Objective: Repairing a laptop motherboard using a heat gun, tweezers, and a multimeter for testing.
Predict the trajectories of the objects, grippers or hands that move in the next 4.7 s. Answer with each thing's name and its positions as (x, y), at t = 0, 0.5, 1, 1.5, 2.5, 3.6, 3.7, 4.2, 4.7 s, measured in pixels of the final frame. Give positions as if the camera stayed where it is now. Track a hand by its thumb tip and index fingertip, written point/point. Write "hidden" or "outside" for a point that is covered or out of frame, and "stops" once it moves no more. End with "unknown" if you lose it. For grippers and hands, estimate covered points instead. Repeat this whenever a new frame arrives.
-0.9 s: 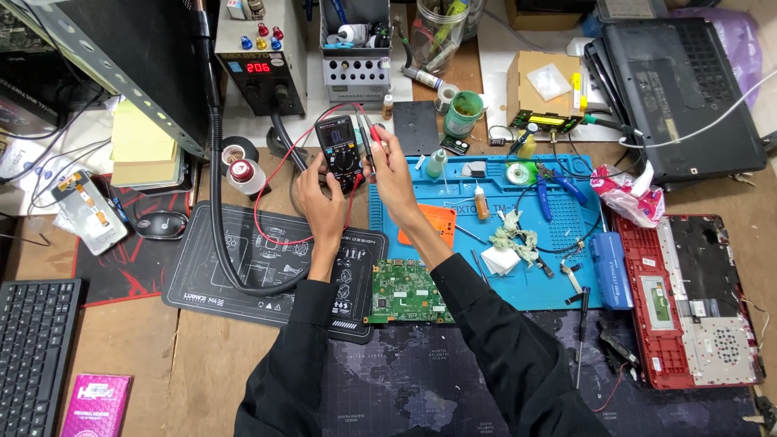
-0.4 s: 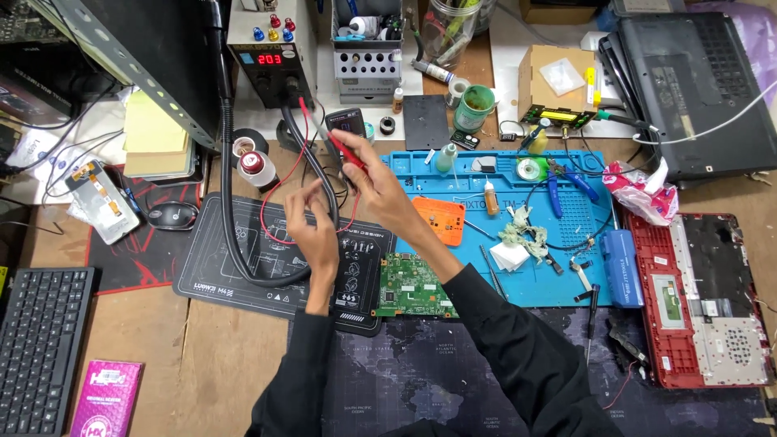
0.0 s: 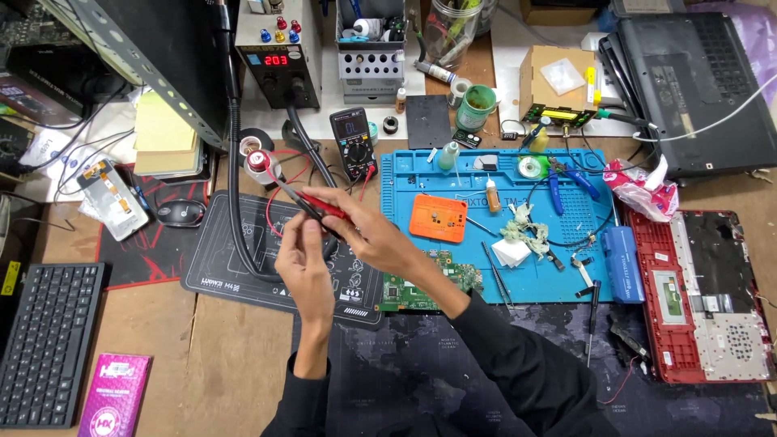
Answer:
red multimeter probe: (321, 204) (371, 279) (416, 257) (473, 229) (408, 299) (440, 283) (444, 282) (487, 293) (453, 292)
black multimeter probe: (305, 205) (352, 273) (397, 258) (452, 239) (387, 293) (358, 255) (357, 254) (369, 265) (363, 259)
left hand: (308, 223)/(318, 207) (355, 284)/(360, 275) (348, 267)/(354, 248) (329, 246)/(322, 237) (381, 285)/(393, 283) (367, 256)/(373, 251) (367, 254)/(372, 251) (374, 264)/(381, 259) (374, 259)/(376, 254)
right hand: (324, 219)/(300, 186) (377, 299)/(367, 289) (388, 261)/(383, 268) (465, 234)/(450, 235) (399, 291)/(385, 294) (432, 279)/(428, 262) (436, 283)/(429, 269) (464, 305)/(475, 286) (445, 293)/(445, 280)

